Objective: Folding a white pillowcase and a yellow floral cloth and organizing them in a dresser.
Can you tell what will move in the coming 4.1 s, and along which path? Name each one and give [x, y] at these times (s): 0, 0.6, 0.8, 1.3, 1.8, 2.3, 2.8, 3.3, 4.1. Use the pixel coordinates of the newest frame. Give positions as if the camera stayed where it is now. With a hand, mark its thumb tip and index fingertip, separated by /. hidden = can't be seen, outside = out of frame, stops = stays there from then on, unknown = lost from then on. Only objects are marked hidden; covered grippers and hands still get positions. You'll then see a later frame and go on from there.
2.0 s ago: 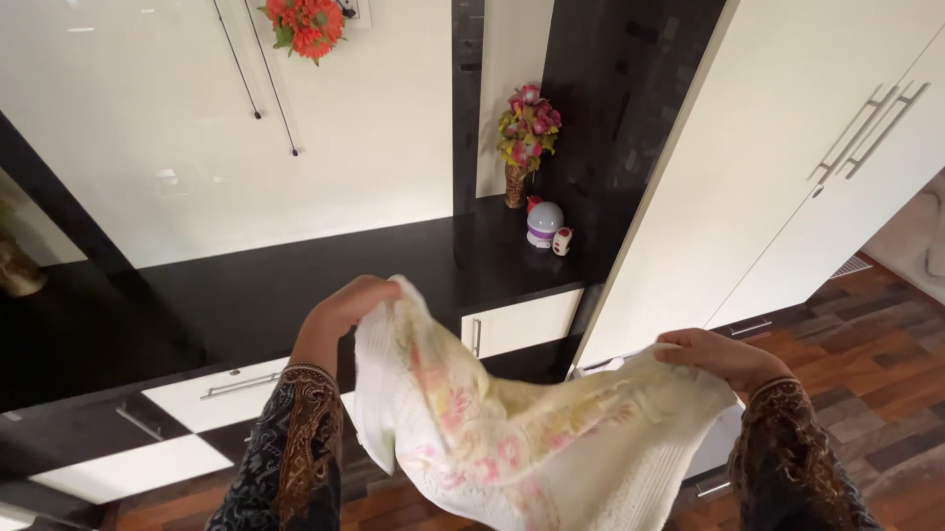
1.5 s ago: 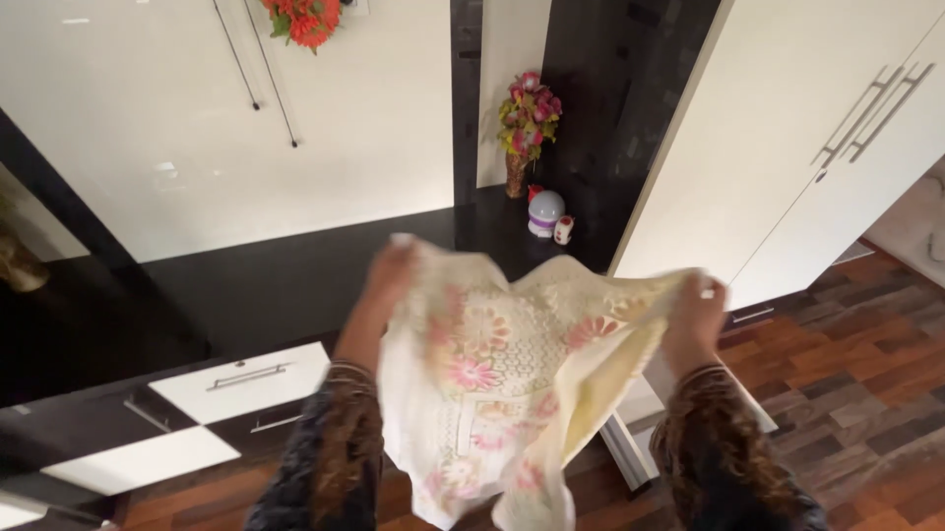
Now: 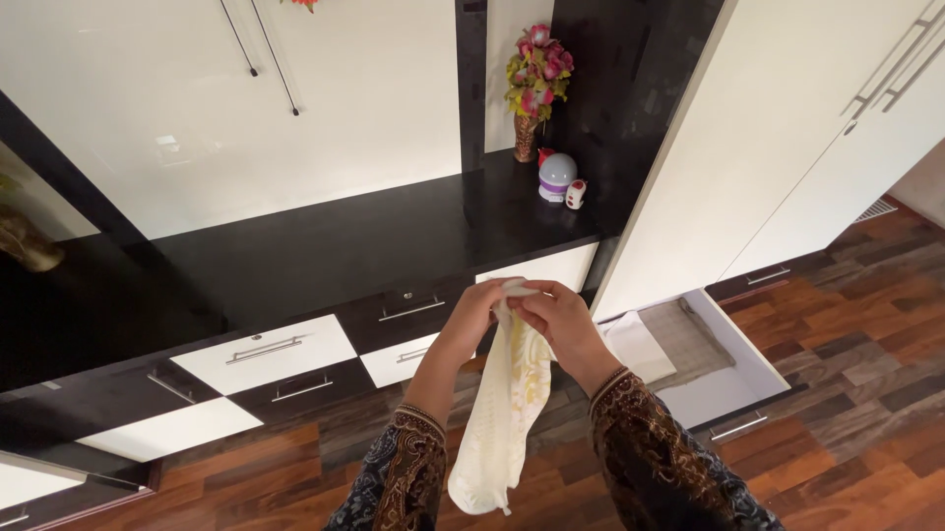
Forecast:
yellow floral cloth: [505, 401] [515, 380] [513, 379] [515, 409] [515, 417] [520, 395] [485, 373] [465, 349] [469, 357]
left hand: [503, 288]/[522, 289] [502, 284]/[510, 281] [502, 284]/[510, 280] [508, 293]/[516, 288] [524, 305]/[520, 285] [500, 299]/[507, 288] [400, 254]/[407, 244] [349, 275]/[353, 269] [324, 280]/[330, 274]
right hand: [530, 293]/[523, 288] [520, 306]/[521, 298] [518, 306]/[517, 301] [527, 297]/[526, 292] [524, 295]/[524, 289] [522, 301]/[519, 293] [576, 393]/[589, 395] [595, 341]/[595, 327] [594, 313]/[589, 303]

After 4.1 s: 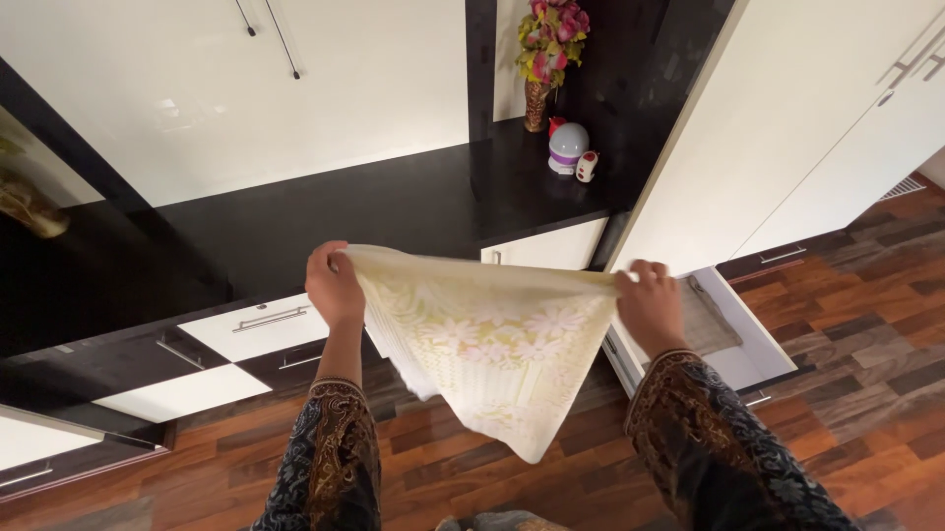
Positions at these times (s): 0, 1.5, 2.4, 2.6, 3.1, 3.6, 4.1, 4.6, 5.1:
yellow floral cloth: [487, 336] [494, 336] [506, 321] [509, 321] [527, 337] [498, 377] [486, 359] [484, 330] [462, 337]
left hand: [340, 252]/[345, 246] [363, 264]/[369, 257] [362, 272]/[365, 265] [364, 273]/[367, 266] [432, 313]/[416, 301] [493, 248]/[505, 255] [496, 237]/[511, 245] [470, 240]/[483, 244] [444, 240]/[459, 244]
right hand: [620, 296]/[614, 285] [631, 281]/[626, 280] [654, 246]/[663, 243] [656, 245]/[666, 252] [652, 234]/[645, 224] [529, 311]/[526, 305] [506, 346]/[514, 333] [517, 338]/[514, 327] [468, 362]/[484, 342]

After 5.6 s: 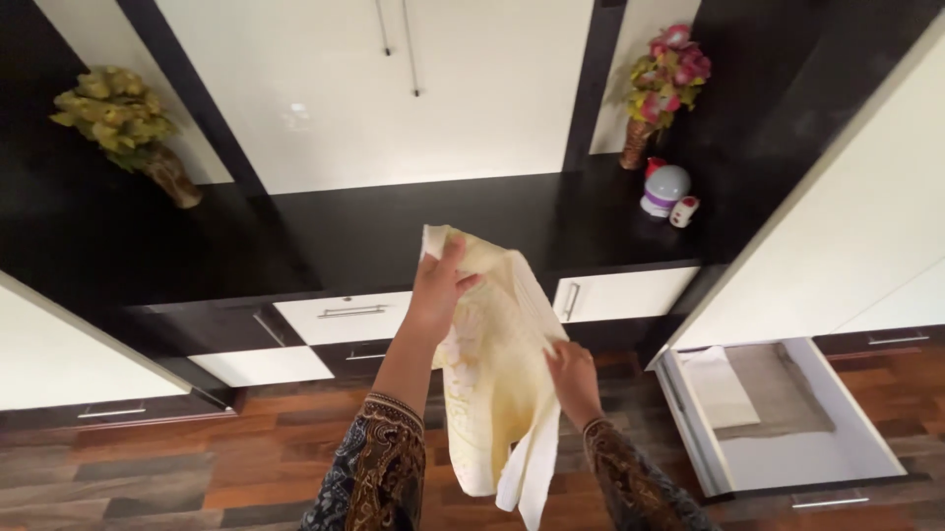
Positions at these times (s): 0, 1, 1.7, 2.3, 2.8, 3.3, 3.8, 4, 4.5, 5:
yellow floral cloth: [496, 361] [491, 307] [546, 247] [583, 203] [393, 180] [394, 226] [381, 220] [385, 230] [383, 226] [391, 227]
left hand: [457, 238]/[467, 238] [454, 198]/[466, 206] [545, 153]/[548, 167] [499, 131]/[514, 138] [221, 178]/[239, 169] [304, 250]/[317, 260] [346, 247]/[352, 253] [332, 237]/[336, 238] [310, 234]/[316, 230] [297, 224]/[302, 225]
right hand: [547, 351]/[552, 348] [576, 310]/[577, 317] [588, 298]/[598, 300] [651, 218]/[669, 202] [382, 210]/[383, 192] [340, 236]/[340, 225] [329, 230]/[339, 217] [357, 256]/[339, 283] [469, 235]/[463, 230] [557, 227]/[553, 228]

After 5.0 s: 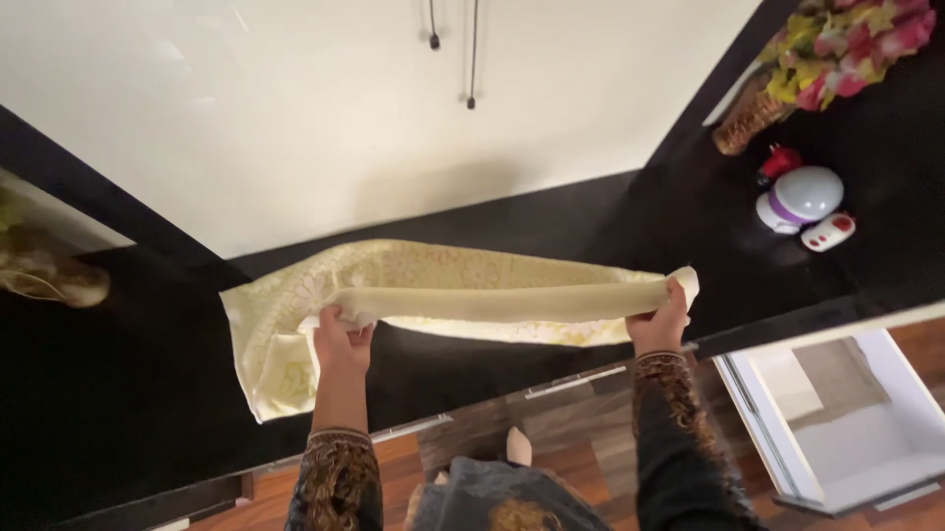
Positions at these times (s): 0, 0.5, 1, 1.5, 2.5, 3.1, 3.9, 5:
yellow floral cloth: [458, 295] [485, 224] [442, 287] [427, 304] [407, 304] [390, 301] [374, 295] [447, 297]
left hand: [333, 305]/[336, 301] [261, 261]/[264, 257] [309, 341]/[321, 346] [354, 350]/[321, 352] [560, 283]/[553, 290] [550, 275]/[537, 298] [560, 275]/[569, 256] [586, 285]/[583, 272]
right hand: [671, 280]/[658, 274] [722, 150]/[714, 135] [641, 291]/[646, 285] [620, 305]/[629, 298] [606, 299]/[604, 304] [584, 310]/[580, 301] [569, 271]/[565, 274] [599, 261]/[589, 270]

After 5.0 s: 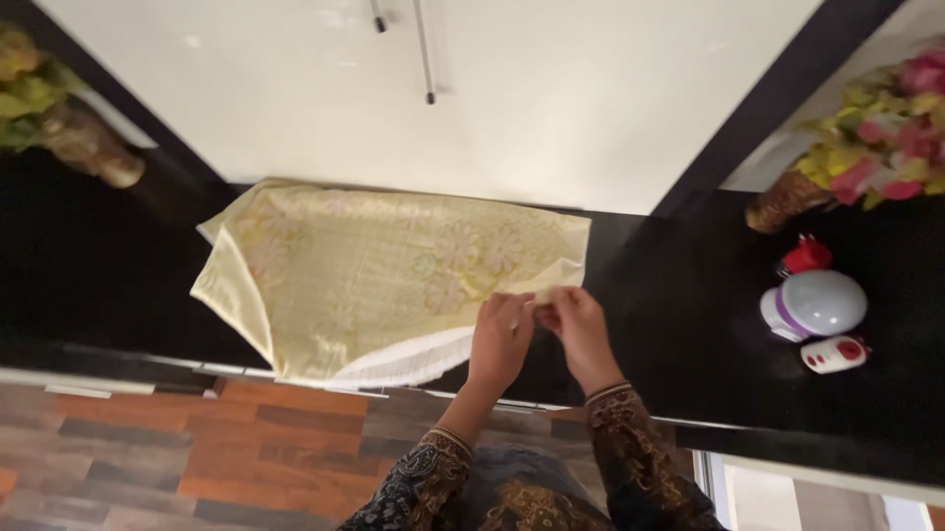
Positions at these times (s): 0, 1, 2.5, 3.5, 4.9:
yellow floral cloth: [391, 280] [404, 285] [493, 221] [470, 272] [482, 308]
left hand: [528, 310]/[530, 296] [402, 348]/[399, 356] [329, 163]/[325, 161] [384, 306]/[378, 318] [336, 370]/[340, 373]
right hand: [558, 289]/[547, 295] [624, 284]/[615, 289] [819, 114]/[807, 116] [756, 356]/[740, 345] [601, 326]/[602, 330]

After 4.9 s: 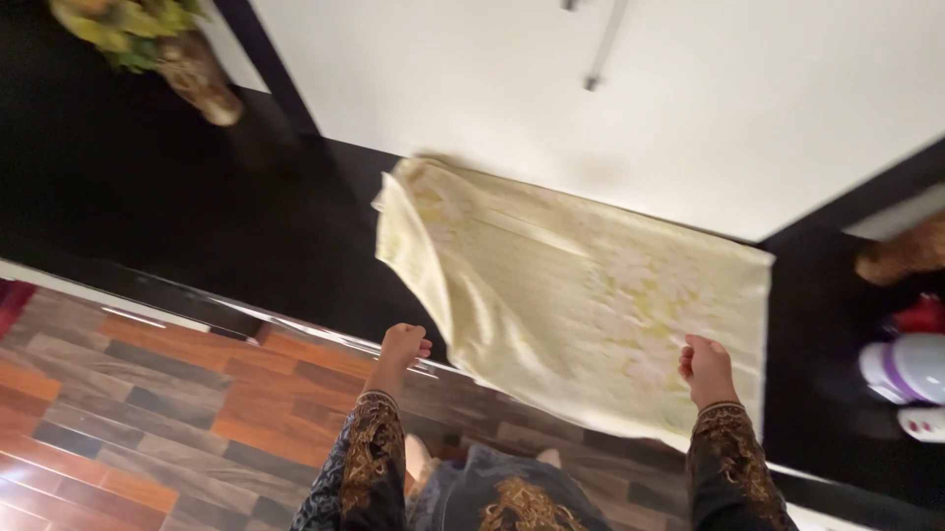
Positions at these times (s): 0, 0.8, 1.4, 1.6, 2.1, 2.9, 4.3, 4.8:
yellow floral cloth: [569, 302] [569, 302] [563, 250] [564, 251] [536, 263] [552, 264] [515, 252] [514, 250]
left hand: [422, 329]/[423, 333] [288, 253]/[305, 254] [265, 217]/[280, 220] [275, 216]/[290, 219] [351, 222]/[366, 252] [410, 159]/[416, 164] [368, 109]/[356, 114] [356, 112]/[351, 114]
right hand: [690, 335]/[690, 338] [451, 238]/[449, 244] [391, 182]/[410, 170] [389, 180]/[403, 174] [378, 198]/[390, 199] [410, 274]/[412, 274] [330, 281]/[321, 282] [419, 248]/[427, 237]

